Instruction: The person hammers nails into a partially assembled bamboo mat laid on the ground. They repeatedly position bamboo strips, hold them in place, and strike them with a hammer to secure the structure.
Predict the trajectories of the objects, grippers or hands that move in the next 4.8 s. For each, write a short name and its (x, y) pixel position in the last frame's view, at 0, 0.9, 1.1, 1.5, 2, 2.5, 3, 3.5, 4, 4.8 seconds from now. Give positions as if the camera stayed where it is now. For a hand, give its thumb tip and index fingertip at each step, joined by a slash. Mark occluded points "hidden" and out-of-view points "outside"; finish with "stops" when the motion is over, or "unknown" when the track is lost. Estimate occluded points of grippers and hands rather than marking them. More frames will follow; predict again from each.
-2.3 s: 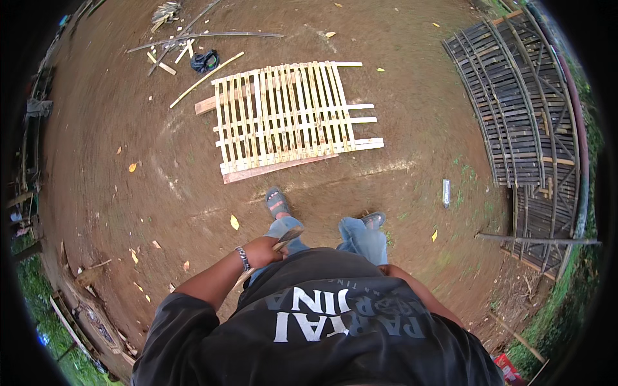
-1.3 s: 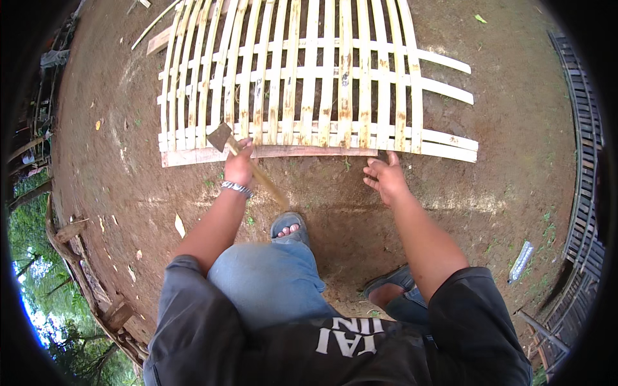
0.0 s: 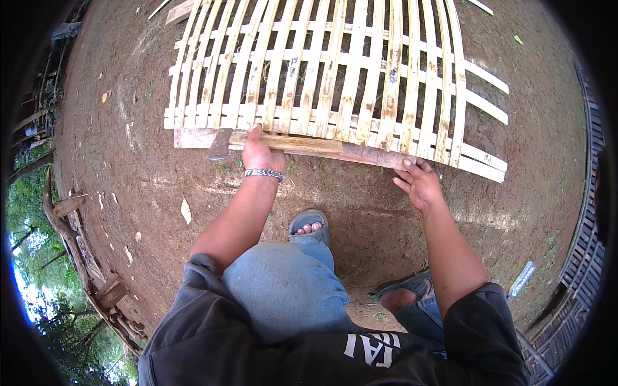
wooden-handled hatchet hammer: (270, 143) (261, 146) (257, 139) (377, 171) (460, 118) (462, 123) (484, 166) (429, 206) (413, 182) (430, 166)
bamboo slat mat: (321, 66) (335, 64) (343, 65) (343, 65) (343, 54) (339, 53) (329, 64) stops
reddish wooden plank: (297, 150) (346, 146) stops
left hand: (255, 124)/(260, 121) (246, 128)/(251, 127) (255, 114)/(257, 110) (404, 198)/(398, 165) (339, 155)/(344, 105) (341, 152)/(344, 111) (366, 167)/(363, 112) (380, 159)/(417, 108) (369, 156)/(412, 110) (364, 156)/(395, 102)
right hand: (404, 160)/(407, 158) (465, 172)/(466, 172) (455, 189)/(463, 187) (367, 208)/(381, 189) (451, 133)/(459, 132) (449, 138)/(457, 135) (468, 176)/(474, 167) (411, 241)/(423, 224) (406, 209)/(416, 196) (413, 199)/(424, 180)

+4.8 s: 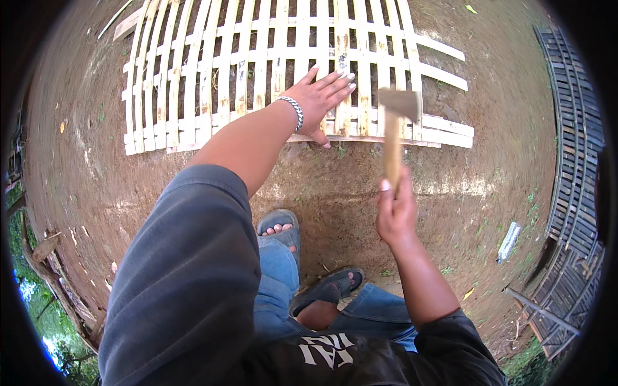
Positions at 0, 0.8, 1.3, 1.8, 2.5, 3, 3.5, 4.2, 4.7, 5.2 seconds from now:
wooden-handled hatchet hammer: (393, 145) (372, 154) (375, 155) (423, 150) (411, 161) (361, 171) (438, 156) (385, 158) (384, 167) (428, 161)
right hand: (380, 181)/(389, 160) (377, 186)/(385, 168) (375, 186)/(378, 179) (388, 179)/(390, 176) (380, 188)/(387, 183) (363, 205)/(373, 195) (413, 188)/(425, 173) (384, 192)/(393, 178) (381, 192)/(383, 193) (394, 182)/(392, 182)

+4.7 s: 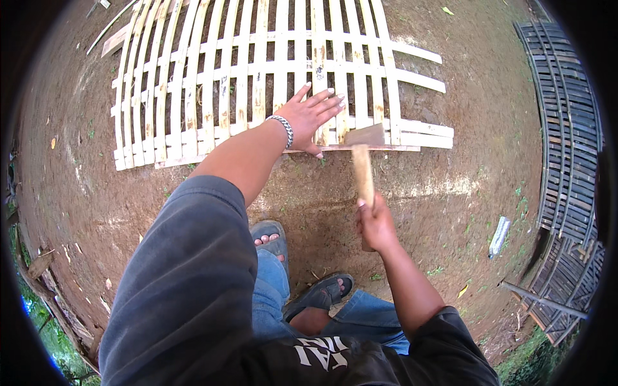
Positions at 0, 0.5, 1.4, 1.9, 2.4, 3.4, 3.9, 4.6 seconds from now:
wooden-handled hatchet hammer: (363, 172) (405, 162) (369, 161) (369, 165) (355, 164) (411, 155) (360, 151) (375, 158)
right hand: (361, 196)/(363, 197) (373, 185)/(371, 185) (361, 190)/(361, 189) (356, 194)/(362, 194) (359, 194)/(369, 187) (379, 171)/(380, 170) (356, 181)/(358, 184) (365, 189)/(371, 189)

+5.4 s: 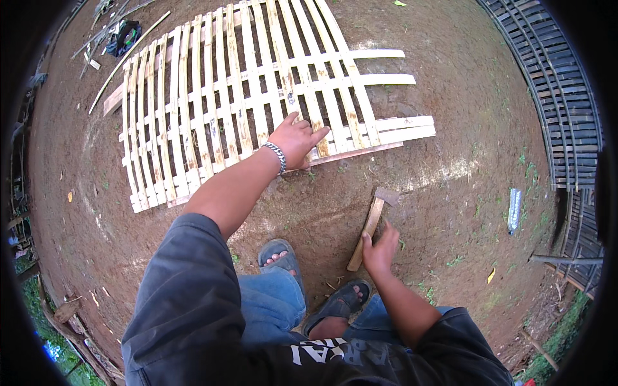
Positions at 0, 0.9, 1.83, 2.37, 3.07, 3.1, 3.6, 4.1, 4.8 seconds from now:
wooden-handled hatchet hammer: (372, 222) (380, 204) (374, 225) (397, 169) (354, 170) (353, 168) (362, 163) (361, 167) (365, 135)
left hand: (306, 169)/(323, 128) (308, 165)/(320, 126) (324, 169)/(338, 128) (326, 167)/(339, 128) stops
right hand: (365, 234)/(384, 221) (330, 139)/(321, 137) (362, 238)/(372, 232) (374, 200)/(388, 181) (366, 204)/(371, 184) (366, 201)/(369, 180) (378, 193)/(378, 173) (376, 192)/(381, 177) (372, 172)/(380, 144)

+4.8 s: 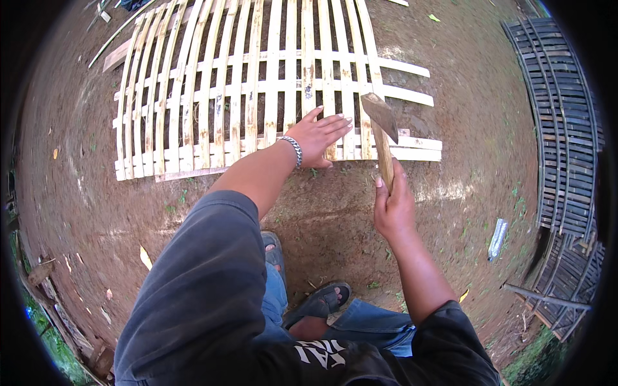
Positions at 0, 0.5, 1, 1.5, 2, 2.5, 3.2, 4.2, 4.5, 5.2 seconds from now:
wooden-handled hatchet hammer: (382, 147) (373, 164) (382, 144) (375, 170) (470, 195) (421, 182) (404, 179) (401, 181) (385, 184) (402, 151)
right hand: (377, 182)/(390, 156) (393, 194)/(393, 170) (395, 178)/(400, 156) (381, 199)/(391, 184) (421, 206)/(436, 186) (388, 199)/(402, 188) (388, 201)/(388, 201) (385, 199)/(383, 203) (376, 208)/(376, 210) (394, 184)/(408, 164)

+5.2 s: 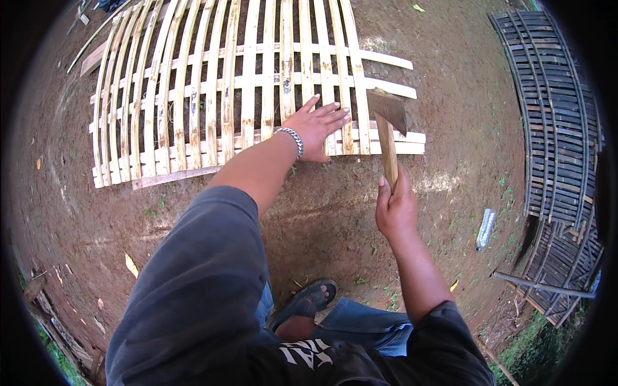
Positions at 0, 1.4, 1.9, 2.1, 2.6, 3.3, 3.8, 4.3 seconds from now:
wooden-handled hatchet hammer: (387, 145) (375, 130) (385, 149) (385, 143) (380, 161) (433, 183) (380, 176) (382, 163)
right hand: (380, 179)/(393, 158) (394, 168)/(396, 154) (392, 180)/(397, 165) (398, 177)/(404, 162) (378, 192)/(388, 185) (397, 191)/(412, 177) (374, 204)/(385, 194) (375, 189)/(379, 189)

